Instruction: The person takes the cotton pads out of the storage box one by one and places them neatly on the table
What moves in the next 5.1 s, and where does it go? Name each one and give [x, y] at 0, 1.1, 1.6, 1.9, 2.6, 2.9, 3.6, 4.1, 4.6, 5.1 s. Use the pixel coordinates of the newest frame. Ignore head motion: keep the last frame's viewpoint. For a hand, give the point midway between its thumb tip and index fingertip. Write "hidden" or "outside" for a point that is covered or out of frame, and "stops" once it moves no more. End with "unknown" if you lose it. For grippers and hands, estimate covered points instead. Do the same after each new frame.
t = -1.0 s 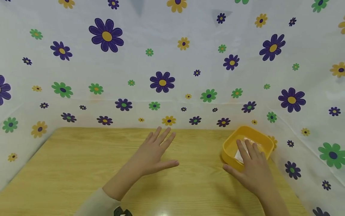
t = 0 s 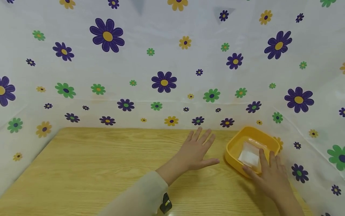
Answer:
yellow plastic storage box: [252, 151] [252, 151] [254, 151] [254, 151] [245, 153] [242, 153] [229, 153] [219, 153] [207, 152] [198, 151]
left hand: [209, 145] [226, 148] [232, 145] [232, 146] [227, 149] [225, 150] unknown
right hand: [242, 154] [245, 154] [245, 152] [245, 152] [239, 154] [234, 155] [222, 155] [213, 153] [204, 153] [197, 153]

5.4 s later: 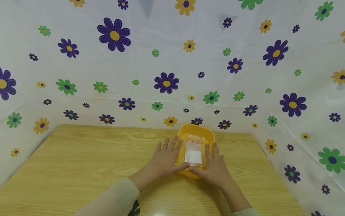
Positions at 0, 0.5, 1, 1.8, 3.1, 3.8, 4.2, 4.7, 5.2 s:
yellow plastic storage box: [195, 151] [186, 150] [180, 150] [166, 149] [148, 148] [139, 147] [136, 147] stops
right hand: [191, 152] [183, 151] [176, 151] [163, 149] [146, 148] [139, 147] [135, 147] [134, 147] unknown

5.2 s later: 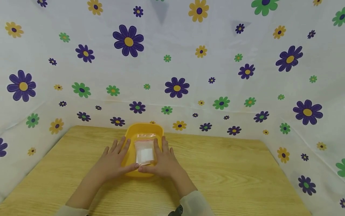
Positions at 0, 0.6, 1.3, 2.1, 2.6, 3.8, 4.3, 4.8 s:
cotton pad in clear zip bag: [144, 152] [144, 152] [144, 152] [140, 152] [133, 154] [132, 154] stops

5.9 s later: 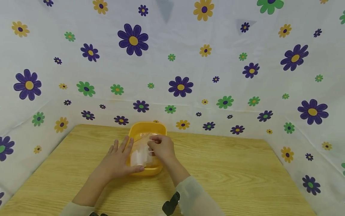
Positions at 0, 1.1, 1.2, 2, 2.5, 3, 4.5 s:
cotton pad in clear zip bag: [144, 151] [156, 148] [155, 148] [161, 147] [169, 146] [177, 145] [178, 154]
right hand: [145, 138] [157, 135] [157, 135] [163, 135] [169, 135] [176, 134] [176, 143]

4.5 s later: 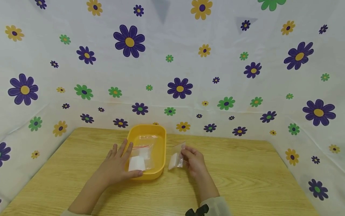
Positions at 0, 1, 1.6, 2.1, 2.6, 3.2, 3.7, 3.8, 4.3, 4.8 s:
right hand: [176, 145] [177, 148] [177, 148] [178, 148] [178, 147] [175, 143] [167, 139] [164, 138] [151, 135] [143, 138]

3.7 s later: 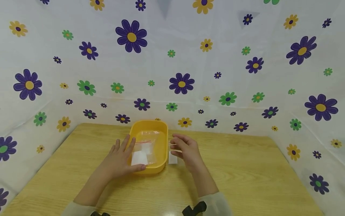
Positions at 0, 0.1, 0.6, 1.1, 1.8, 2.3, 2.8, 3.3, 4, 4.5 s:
right hand: [168, 134] [165, 134] [153, 130] [145, 134] [145, 134] [147, 135] [147, 135] [145, 135] [141, 136] [141, 138]

